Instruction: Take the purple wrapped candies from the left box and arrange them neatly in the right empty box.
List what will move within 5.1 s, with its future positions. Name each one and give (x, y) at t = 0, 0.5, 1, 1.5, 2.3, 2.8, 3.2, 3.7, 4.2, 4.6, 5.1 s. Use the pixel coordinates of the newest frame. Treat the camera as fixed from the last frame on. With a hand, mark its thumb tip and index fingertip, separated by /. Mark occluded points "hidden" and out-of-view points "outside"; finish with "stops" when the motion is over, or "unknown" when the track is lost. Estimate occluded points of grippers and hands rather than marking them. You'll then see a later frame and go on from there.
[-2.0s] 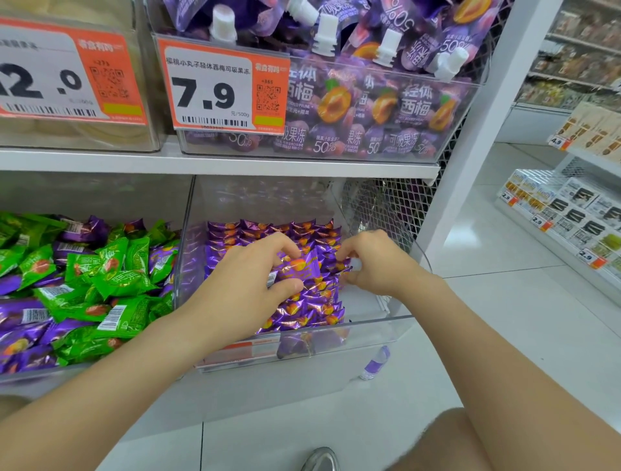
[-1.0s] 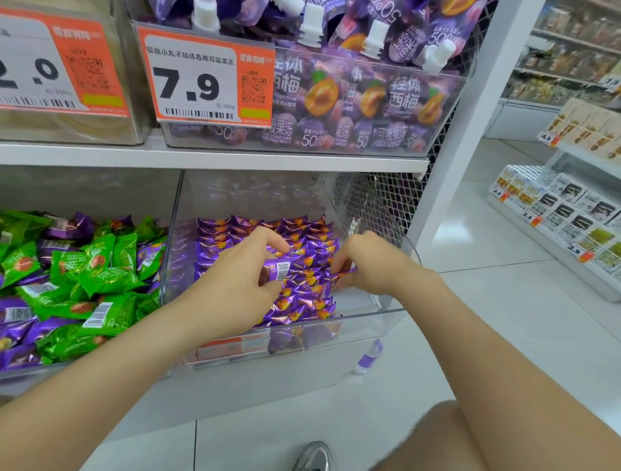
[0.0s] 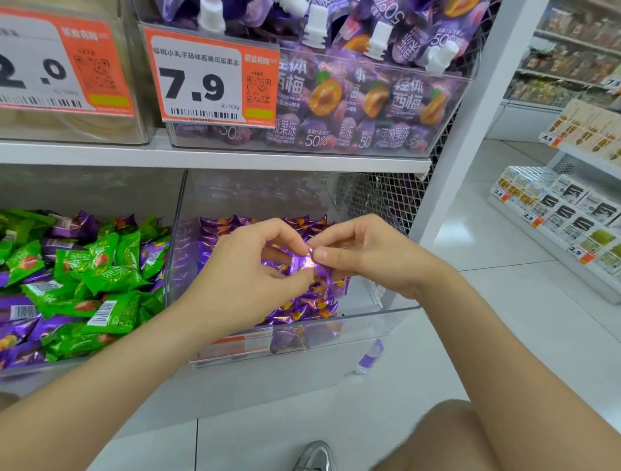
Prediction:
purple wrapped candy: (307, 265) (342, 284) (342, 294) hidden hidden hidden hidden hidden hidden hidden hidden
purple wrapped candy: hidden hidden hidden hidden (118, 310) (114, 310) (102, 283) (51, 224) (138, 218) (271, 231) (352, 292)
purple wrapped candy: hidden hidden hidden hidden hidden (48, 330) (62, 318) (53, 247) (87, 225) (226, 239) (300, 285)
purple wrapped candy: hidden hidden hidden hidden hidden hidden hidden (37, 260) (65, 224) (196, 237) (281, 281)
purple wrapped candy: hidden hidden hidden hidden hidden hidden hidden hidden hidden (181, 243) (234, 269)
left hand: (308, 275)/(306, 258) (293, 285)/(297, 289) (282, 282)/(288, 285) (35, 286)/(77, 269) (18, 321)/(14, 296) (22, 368)/(56, 315) (39, 329)/(69, 310) (33, 218)/(40, 240) (112, 240)/(97, 206) (220, 252)/(221, 214) (294, 295)/(308, 263)
right hand: (319, 257)/(309, 252) (350, 292)/(344, 279) (332, 273)/(346, 276) (155, 271)/(126, 269) (85, 253)/(82, 245) (117, 311)/(98, 303) (78, 293)/(108, 287) (63, 212)/(71, 223) (147, 245)/(155, 205) (280, 226)/(262, 201) (360, 303)/(349, 289)

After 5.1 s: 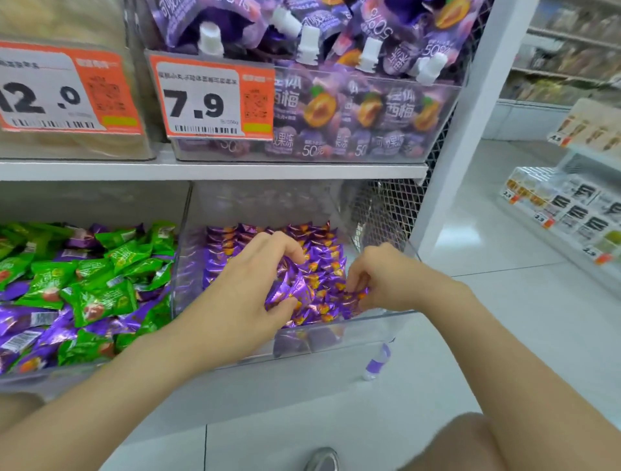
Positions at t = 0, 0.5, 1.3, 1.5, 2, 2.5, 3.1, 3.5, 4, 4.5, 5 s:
purple wrapped candy: (353, 296) (346, 308) (355, 312) (355, 312) (355, 312) hidden hidden hidden hidden hidden hidden
purple wrapped candy: (300, 289) (304, 298) (305, 274) (326, 274) (326, 284) (355, 308) (347, 309) hidden hidden hidden hidden
purple wrapped candy: (281, 286) (286, 293) (285, 278) (293, 287) (284, 277) (290, 292) (293, 293) (300, 288) (328, 276) (339, 290) (355, 305)
purple wrapped candy: (235, 275) (276, 295) (274, 280) hidden hidden hidden (280, 294) (280, 291) (282, 283) (281, 286) (280, 289)
left hand: (294, 299)/(306, 268) (295, 310)/(306, 277) (310, 288)/(307, 260) (312, 296)/(328, 264) (305, 281)/(310, 277) (312, 301)/(317, 279) (312, 303)/(314, 284) (315, 294)/(313, 279) (317, 296)/(321, 261) (292, 286)/(317, 272) (288, 290)/(318, 288)
right hand: (361, 307)/(350, 293) (362, 312)/(355, 303) (316, 283)/(312, 266) (329, 262)/(316, 266) (328, 267)/(318, 282) (366, 311)/(355, 299) (362, 316)/(351, 303) (349, 311)/(358, 293) (328, 260)/(316, 267) (343, 289)/(347, 291) (365, 313)/(359, 314)

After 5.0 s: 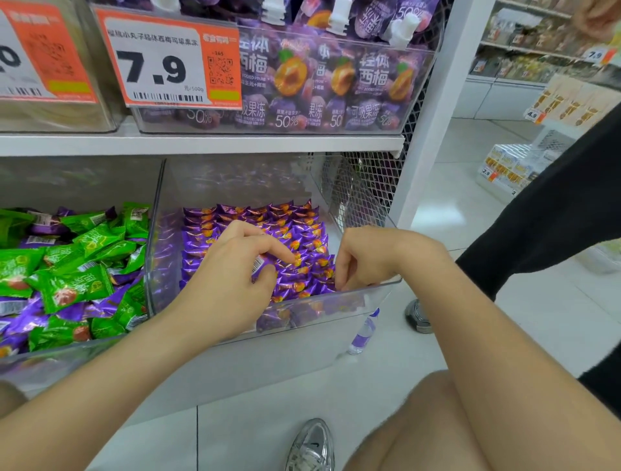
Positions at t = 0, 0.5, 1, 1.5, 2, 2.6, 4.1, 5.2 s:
purple wrapped candy: (259, 265) (258, 262) (236, 226) (198, 217) (214, 204) (206, 206) hidden hidden
purple wrapped candy: hidden hidden hidden hidden hidden hidden (144, 258) (149, 206)
left hand: (268, 266)/(298, 262) (267, 270)/(297, 258) (247, 240)/(239, 212) (162, 195)/(162, 205) (124, 220)/(146, 219) (104, 239)/(120, 238) (141, 278)/(128, 249) (119, 213)/(120, 209)
right hand: (347, 287)/(340, 288) (354, 285)/(353, 278) (261, 226)/(247, 222) (190, 225)/(192, 210) (215, 200)/(210, 195) (213, 198)/(210, 191) (150, 212)/(144, 215) (167, 217)/(163, 206)

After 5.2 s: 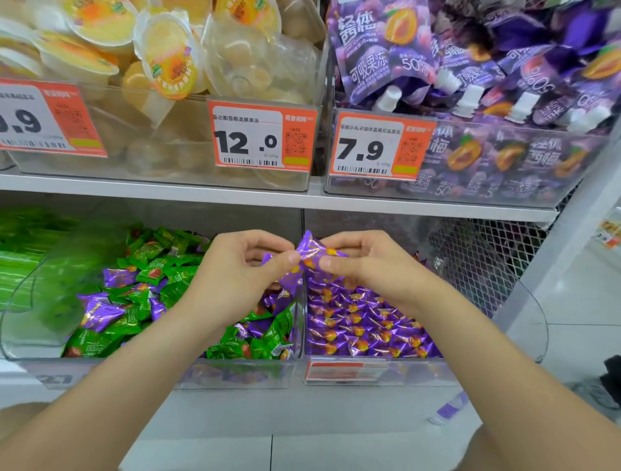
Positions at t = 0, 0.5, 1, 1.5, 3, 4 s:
purple wrapped candy: (312, 251) (337, 243) hidden hidden hidden hidden
purple wrapped candy: (285, 274) (283, 264) (286, 250) (347, 247) hidden hidden
purple wrapped candy: hidden hidden hidden (274, 283) (304, 244) (329, 258)
left hand: (296, 255)/(294, 252) (279, 262)/(283, 252) (283, 250)/(279, 240) (275, 285)/(282, 275) (279, 247)/(277, 238) (267, 299)/(275, 296)
right hand: (322, 261)/(317, 250) (330, 248)/(328, 239) (316, 225)/(313, 242) (344, 250)/(349, 240) (306, 253)/(307, 241) (330, 260)/(330, 253)

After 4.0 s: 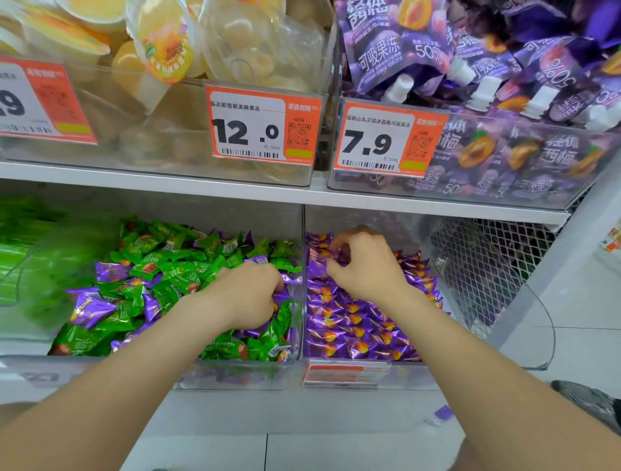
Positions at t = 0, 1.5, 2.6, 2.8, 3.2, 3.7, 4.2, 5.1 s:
purple wrapped candy: (330, 256) (323, 271) hidden hidden hidden hidden hidden hidden
purple wrapped candy: (275, 279) (265, 281) (288, 244) (322, 246) (324, 279) (316, 281) hidden hidden
purple wrapped candy: hidden hidden hidden hidden hidden (256, 318) (260, 313) (292, 252)
left hand: (265, 297)/(273, 294) (263, 284)/(264, 272) (280, 242)/(287, 234) (279, 243)/(288, 248) (258, 278)/(276, 282) (245, 326)/(258, 299) (265, 331)/(263, 301) (282, 263)/(267, 247)
right hand: (331, 259)/(331, 251) (329, 277)/(328, 270) (297, 253)/(290, 245) (330, 248)/(327, 248) (331, 282)/(326, 270) (331, 259)/(313, 267) (312, 265)/(295, 276) (301, 253)/(292, 248)

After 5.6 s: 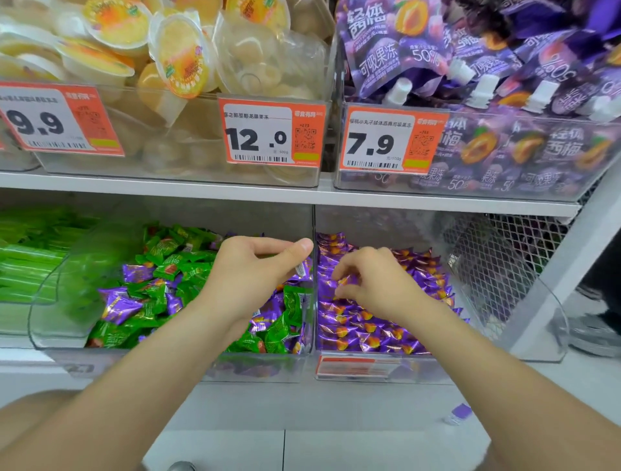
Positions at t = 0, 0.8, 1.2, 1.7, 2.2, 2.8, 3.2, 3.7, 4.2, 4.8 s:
purple wrapped candy: (302, 269) (323, 255) (332, 259) (335, 293) (337, 301) hidden hidden hidden hidden hidden
purple wrapped candy: hidden hidden hidden hidden (294, 278) (294, 278) (284, 279) (280, 266) (277, 254) (342, 234)
purple wrapped candy: hidden hidden hidden hidden hidden hidden hidden (255, 292) (262, 286) (312, 271)
left hand: (309, 242)/(307, 248) (314, 256)/(314, 249) (312, 251)/(319, 251) (310, 284)/(312, 280) (264, 289)/(273, 297) (262, 301)/(283, 276) (278, 282)/(278, 273) (269, 257)/(278, 263) (276, 255)/(289, 239) (311, 244)/(325, 251)
right hand: (337, 291)/(337, 279) (338, 257)/(337, 254) (342, 261)/(342, 256) (335, 304)/(345, 289) (339, 306)/(341, 292) (316, 255)/(314, 266) (319, 254)/(314, 266) (296, 285)/(280, 236) (291, 246)/(291, 256) (328, 238)/(321, 246)

